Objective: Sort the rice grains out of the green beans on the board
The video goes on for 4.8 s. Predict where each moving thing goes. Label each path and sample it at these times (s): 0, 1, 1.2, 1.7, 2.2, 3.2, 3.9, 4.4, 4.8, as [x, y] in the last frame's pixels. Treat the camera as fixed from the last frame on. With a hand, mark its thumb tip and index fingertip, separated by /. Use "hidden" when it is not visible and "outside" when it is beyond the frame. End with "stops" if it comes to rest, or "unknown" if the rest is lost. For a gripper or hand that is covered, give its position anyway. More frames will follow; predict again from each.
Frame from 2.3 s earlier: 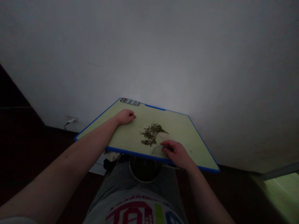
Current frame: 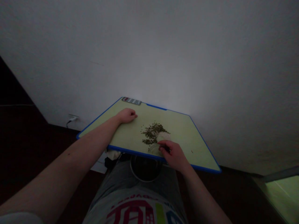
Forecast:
clear plastic scraper: [155, 149] [163, 143] [159, 144] [170, 143] [166, 143] [163, 141] [162, 143] [167, 140] [164, 139]
right hand: [163, 148]/[158, 144] [169, 145]/[166, 141] [167, 146]/[164, 141] [175, 144]/[174, 140] [172, 144]/[170, 140] [170, 142]/[168, 138] [170, 144]/[167, 140] [174, 141]/[172, 137] [171, 140]/[168, 136]

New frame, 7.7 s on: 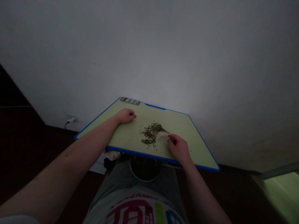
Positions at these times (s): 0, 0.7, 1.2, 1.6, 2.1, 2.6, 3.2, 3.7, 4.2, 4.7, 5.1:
clear plastic scraper: [163, 139] [162, 138] [162, 137] [167, 138] [166, 142] [159, 144] [160, 147] [158, 148] stops
right hand: [170, 140]/[168, 136] [169, 139]/[167, 134] [170, 138]/[168, 134] [174, 140]/[172, 135] [173, 143]/[170, 139] [166, 144]/[162, 140] [167, 147]/[163, 143] [166, 149]/[162, 144] [164, 147]/[160, 143] stops

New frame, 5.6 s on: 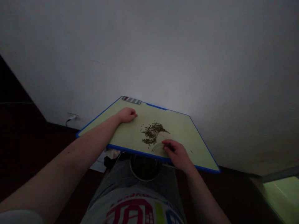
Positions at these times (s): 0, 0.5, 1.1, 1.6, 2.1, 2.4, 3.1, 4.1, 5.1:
clear plastic scraper: [158, 147] [160, 142] [154, 147] [158, 142] [153, 145] [154, 147] [155, 147] [154, 147] [161, 140]
right hand: [166, 147]/[162, 143] [165, 143]/[163, 139] [161, 146]/[158, 142] [165, 142]/[161, 137] [160, 144]/[156, 140] [162, 147]/[157, 143] [163, 147]/[159, 142] [162, 148]/[157, 143] [168, 141]/[166, 137]

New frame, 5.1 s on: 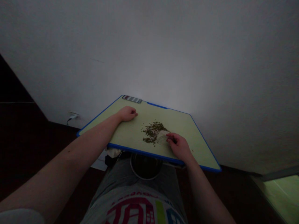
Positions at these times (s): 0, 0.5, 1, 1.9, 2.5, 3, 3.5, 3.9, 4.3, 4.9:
clear plastic scraper: [162, 139] [164, 137] [159, 140] [157, 140] [161, 145] [160, 148] [158, 144] [156, 147] [158, 142] [154, 146]
right hand: [169, 140]/[166, 136] [171, 138]/[168, 134] [166, 141]/[163, 136] [164, 141]/[161, 136] [169, 145]/[165, 141] [168, 148]/[164, 144] [165, 144]/[162, 140] [165, 148]/[161, 143] [165, 142]/[161, 138] [162, 146]/[158, 141]

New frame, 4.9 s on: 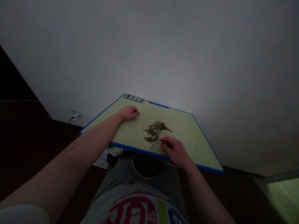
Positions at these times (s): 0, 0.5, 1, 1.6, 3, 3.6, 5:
clear plastic scraper: [156, 146] [159, 140] [152, 142] [148, 145] [161, 148] [167, 144] [167, 139]
right hand: [164, 146]/[160, 141] [166, 140]/[162, 135] [160, 141]/[156, 137] [156, 144]/[151, 139] [165, 161]/[159, 154] [172, 156]/[166, 149] [175, 141]/[172, 137]

